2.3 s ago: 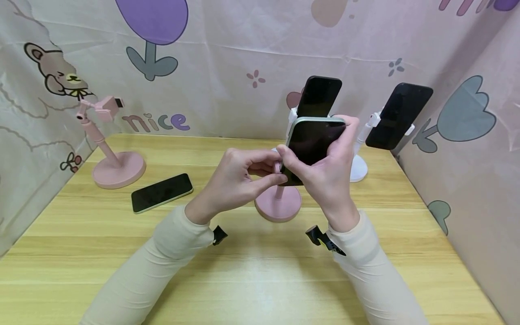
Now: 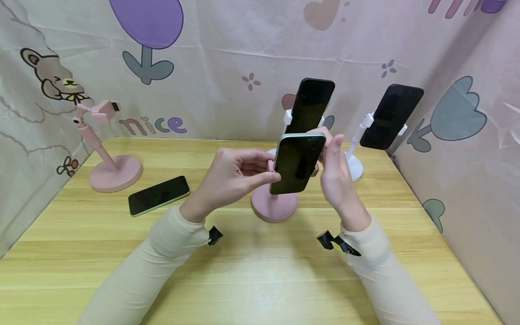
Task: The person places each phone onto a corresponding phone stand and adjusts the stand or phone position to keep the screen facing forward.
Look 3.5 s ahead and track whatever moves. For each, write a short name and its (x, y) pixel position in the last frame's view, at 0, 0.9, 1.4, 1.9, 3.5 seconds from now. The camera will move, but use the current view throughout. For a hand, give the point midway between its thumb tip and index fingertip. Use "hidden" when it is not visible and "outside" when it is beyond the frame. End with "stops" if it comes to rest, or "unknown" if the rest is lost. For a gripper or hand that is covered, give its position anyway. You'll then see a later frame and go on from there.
black phone with pale green edge: (297, 163) (294, 162) (291, 159) (287, 155) (284, 157)
left hand: (272, 175) (270, 170) (266, 166) (263, 160) (260, 163)

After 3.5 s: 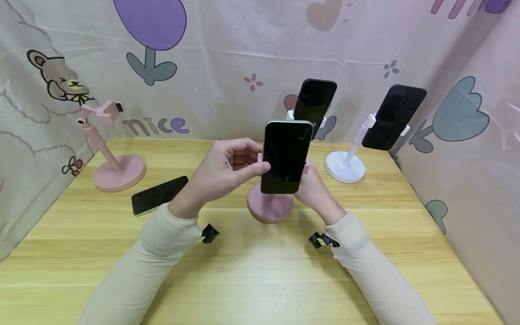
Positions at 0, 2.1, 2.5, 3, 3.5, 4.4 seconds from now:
black phone with pale green edge: (286, 157) (246, 130) (237, 123) (232, 116) stops
pink phone stand: (272, 196) (243, 169) (238, 164) (235, 157) stops
left hand: (262, 164) (219, 182) (220, 186) stops
right hand: (277, 163) (245, 144) (239, 142) (237, 140) (235, 137) (232, 139)

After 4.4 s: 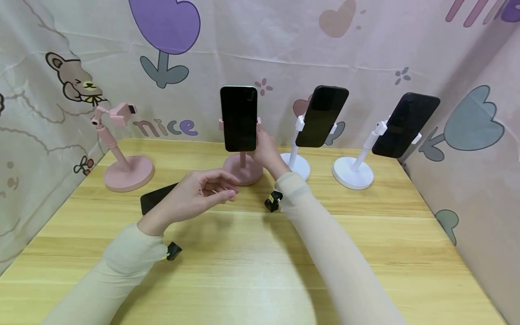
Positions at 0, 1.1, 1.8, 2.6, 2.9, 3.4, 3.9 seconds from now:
left hand: (230, 191) (177, 164) (138, 158) (103, 149) (103, 142) (103, 140) (112, 143)
right hand: (241, 142) (211, 173) (194, 179) (183, 182) (181, 183) stops

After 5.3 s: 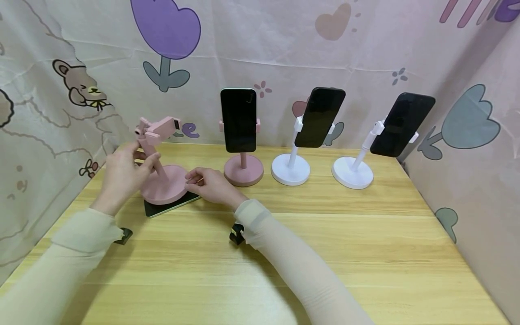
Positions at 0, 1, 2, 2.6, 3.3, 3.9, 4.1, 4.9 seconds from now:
pink phone stand: (155, 162) (185, 175) (213, 193) (230, 196) (242, 197) (254, 197) (260, 195) (276, 191)
left hand: (147, 152) (176, 166) (200, 178) (216, 185) (233, 180) (246, 183) (247, 185) (240, 195)
right hand: (178, 184) (178, 185) (203, 199) (219, 192) (231, 193) (242, 192) (248, 188) (266, 190)

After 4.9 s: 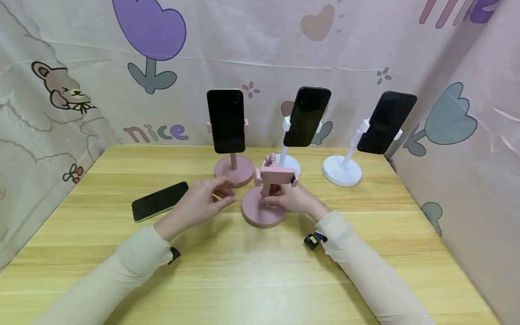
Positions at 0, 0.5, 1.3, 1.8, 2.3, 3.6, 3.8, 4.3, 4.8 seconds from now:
black phone with pale green edge: (160, 201) (160, 201) (160, 201) (160, 201) (162, 201) (166, 206) (169, 207) (174, 209) (182, 211)
left hand: (230, 196) (202, 178) (166, 171) (151, 186) (141, 200) (145, 214) (147, 217) (152, 222) (160, 228)
right hand: (256, 190) (258, 189) (257, 215) (222, 230) (199, 223) (183, 210) (183, 209) (186, 206) (190, 204)

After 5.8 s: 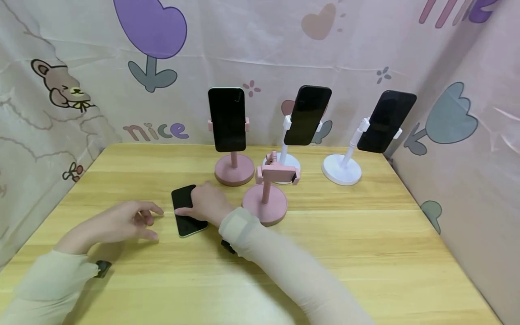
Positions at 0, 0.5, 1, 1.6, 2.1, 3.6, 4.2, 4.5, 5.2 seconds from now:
black phone with pale green edge: (188, 210) (183, 211) (185, 213) (187, 215) (187, 215) (200, 199) (199, 197) (200, 196) (238, 170)
left hand: (155, 229) (144, 233) (146, 228) (146, 226) (148, 225) (164, 208) (175, 200) (181, 196) (206, 189)
right hand: (179, 211) (170, 213) (175, 215) (175, 221) (175, 219) (184, 193) (183, 191) (185, 189) (227, 161)

